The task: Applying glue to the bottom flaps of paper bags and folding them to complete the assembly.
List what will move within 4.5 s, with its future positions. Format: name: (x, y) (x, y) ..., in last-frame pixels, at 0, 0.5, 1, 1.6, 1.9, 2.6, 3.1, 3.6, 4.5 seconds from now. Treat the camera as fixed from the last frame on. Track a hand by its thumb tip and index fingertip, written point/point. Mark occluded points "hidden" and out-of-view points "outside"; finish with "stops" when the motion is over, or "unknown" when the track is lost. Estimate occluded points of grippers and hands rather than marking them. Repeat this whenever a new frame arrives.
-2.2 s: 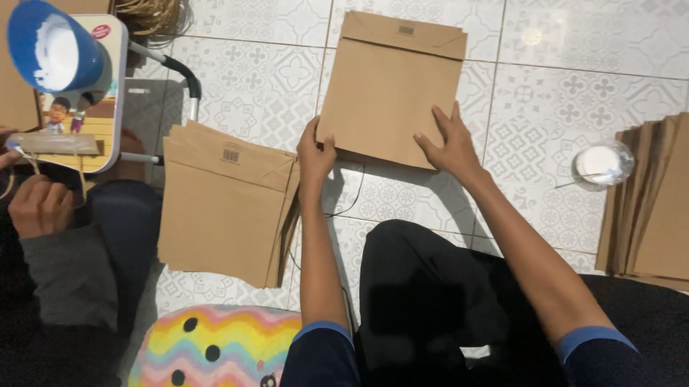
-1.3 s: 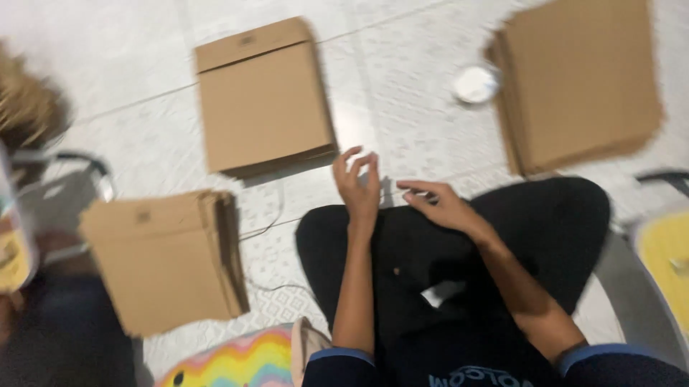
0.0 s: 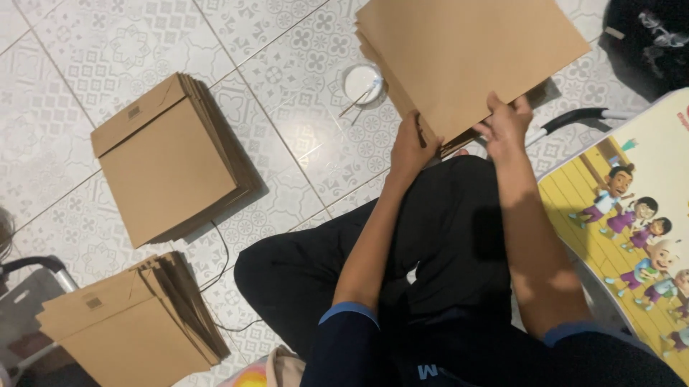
brown paper bag: (468, 52) (348, 61) (277, 133) (284, 120) (288, 127) (297, 120) stops
left hand: (442, 138)/(417, 111) (307, 178)/(302, 186) (271, 207)/(250, 193) (276, 181)/(281, 190) (297, 199)/(279, 190) (301, 200)/(274, 166) (303, 199)/(280, 164) (300, 195)/(280, 165) (311, 198)/(283, 163)
right hand: (493, 90)/(506, 85) (364, 107)/(377, 123) (317, 190)/(297, 174) (324, 162)/(319, 163) (310, 211)/(313, 183) (301, 163)/(297, 139) (314, 179)/(305, 164) (352, 123)/(342, 102) (332, 114)/(329, 108)

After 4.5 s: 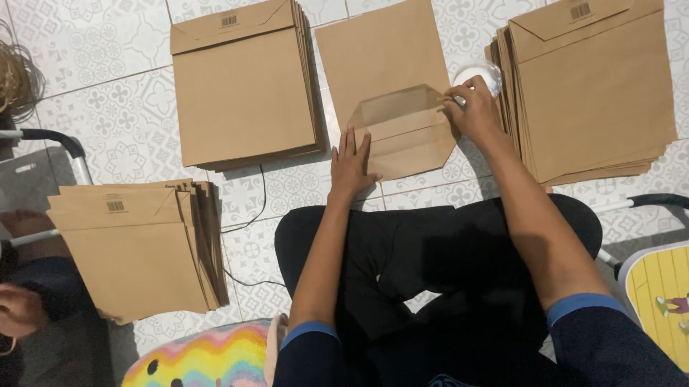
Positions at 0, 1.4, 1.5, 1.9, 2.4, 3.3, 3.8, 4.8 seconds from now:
thin wooden glue applicator stick: (459, 97) (497, 88) (499, 81) (472, 115) (426, 111) (424, 133) (414, 134) (428, 130)
left hand: (379, 179)/(367, 133) (381, 172)/(369, 135) (381, 173)/(371, 137) (381, 169)/(370, 135) (376, 140)/(377, 123) (372, 148)/(388, 135) stops
right hand: (447, 104)/(447, 97) (504, 85)/(508, 79) (518, 80)/(521, 74) (500, 109)/(509, 105) (446, 102)/(450, 96) (438, 126)/(443, 121) (423, 125)/(428, 119) (440, 122)/(443, 116)

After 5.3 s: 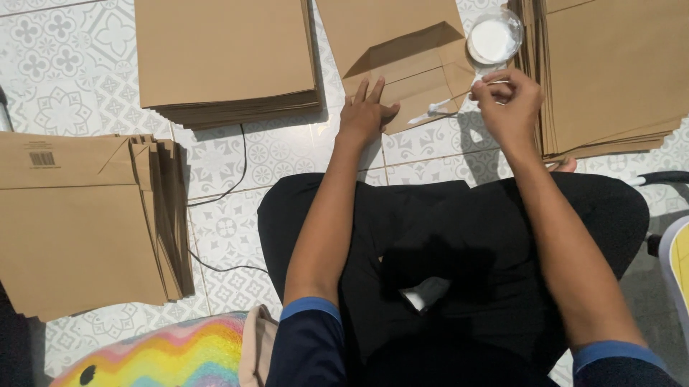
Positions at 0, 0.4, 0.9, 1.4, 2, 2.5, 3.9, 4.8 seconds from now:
brown paper bag: (395, 48) (396, 48) (395, 49) (396, 48) (396, 45) (395, 48) (400, 61) (404, 72)
thin wooden glue applicator stick: (464, 95) (446, 103) (425, 108) (435, 103) (473, 89) (433, 106) (518, 35) (484, 35)
left hand: (380, 126)/(396, 106) (383, 128)/(399, 107) (384, 126)/(399, 106) (385, 126)/(399, 106) (381, 123)/(397, 105) (380, 124)/(396, 106) (367, 126)/(375, 94) (364, 145)/(376, 99)
right hand: (479, 89)/(484, 83) (456, 96)/(458, 91) (432, 99)/(436, 93) (441, 95)/(444, 90) (485, 81)/(483, 77) (442, 98)/(443, 95) (526, 33)/(527, 27) (506, 32)/(523, 14)

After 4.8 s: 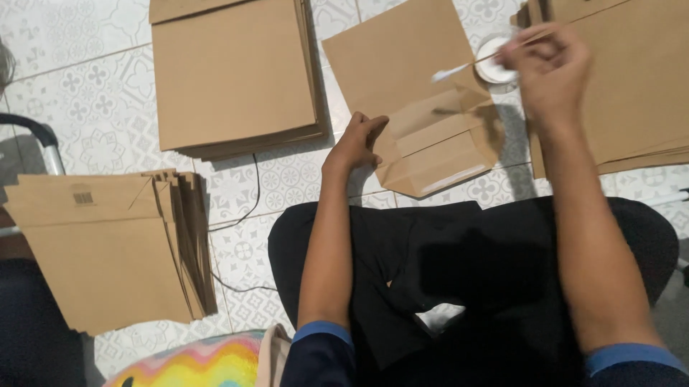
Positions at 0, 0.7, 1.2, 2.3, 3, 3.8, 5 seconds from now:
brown paper bag: (411, 95) (412, 98) (412, 98) (411, 98) (404, 95) (405, 89) (395, 86)
thin wooden glue applicator stick: (484, 59) (394, 126) (400, 115) (405, 112) (546, 45) (518, 51) (481, 71)
left hand: (375, 166)/(385, 122) (375, 164)/(385, 118) (374, 165)/(384, 116) (374, 166)/(383, 114) (415, 133)/(426, 108) (422, 146)/(425, 128) (413, 140)/(411, 132)
right hand: (507, 55)/(522, 37) (403, 121)/(401, 115) (410, 113)/(405, 109) (412, 110)/(406, 106) (561, 43)/(562, 35) (525, 50)/(522, 45) (490, 67)/(494, 64)

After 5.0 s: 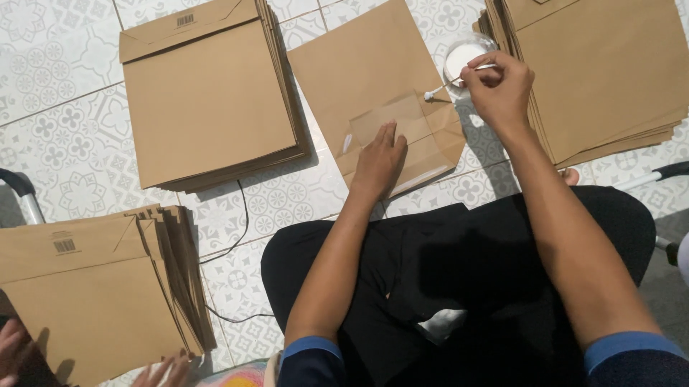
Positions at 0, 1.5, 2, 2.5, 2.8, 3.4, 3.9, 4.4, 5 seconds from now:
brown paper bag: (376, 99) (376, 99) (376, 96) (369, 91) (370, 90) (372, 93) (365, 92) stops
thin wooden glue applicator stick: (459, 78) (456, 79) (493, 59) (506, 51) (502, 56) (510, 43) (495, 86) (457, 123) (453, 124)
left hand: (400, 150)/(396, 142) (400, 151)/(398, 142) (401, 147)/(398, 136) (390, 145)/(386, 139) (387, 144)/(384, 138) (425, 155)/(416, 127) (430, 169)/(421, 137) (425, 166)/(421, 128) (426, 167)/(421, 129)
right hand: (467, 73)/(470, 71) (467, 71)/(468, 68) (507, 54)/(511, 45) (514, 49)/(512, 47) (510, 54)/(507, 51) (523, 37)/(520, 33) (506, 75)/(514, 65) (465, 116)/(464, 112) (461, 122)/(458, 117)

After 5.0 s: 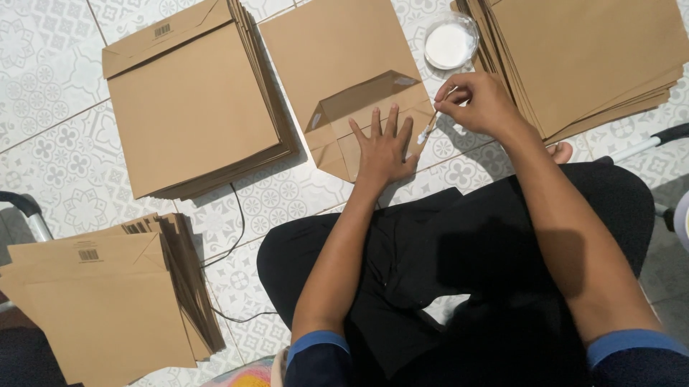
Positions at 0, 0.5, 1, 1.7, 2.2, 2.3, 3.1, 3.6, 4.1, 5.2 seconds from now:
brown paper bag: (348, 83) (348, 82) (347, 82) (345, 85) (347, 83) (348, 81) (351, 81) (349, 72) (359, 77) (363, 82)
thin wooden glue applicator stick: (437, 111) (435, 113) (438, 108) (490, 37) (477, 40) (475, 40) (477, 43) (446, 51) (353, 145) (351, 149)
left hand: (417, 156)/(408, 118) (415, 158)/(408, 118) (416, 157)/(408, 119) (408, 154)/(389, 112) (325, 168)/(322, 162) (328, 171)/(322, 157) (340, 178)/(339, 157) (340, 163)/(337, 141) (337, 159)/(344, 136) (332, 161)/(347, 138)
right hand: (445, 108)/(441, 103) (444, 109)/(440, 104) (447, 102)/(445, 100) (509, 30)/(512, 23) (486, 36)/(482, 33) (483, 37)/(480, 35) (494, 31)/(493, 24) (461, 40)/(469, 30) (358, 143)/(356, 140) (359, 149)/(355, 147)

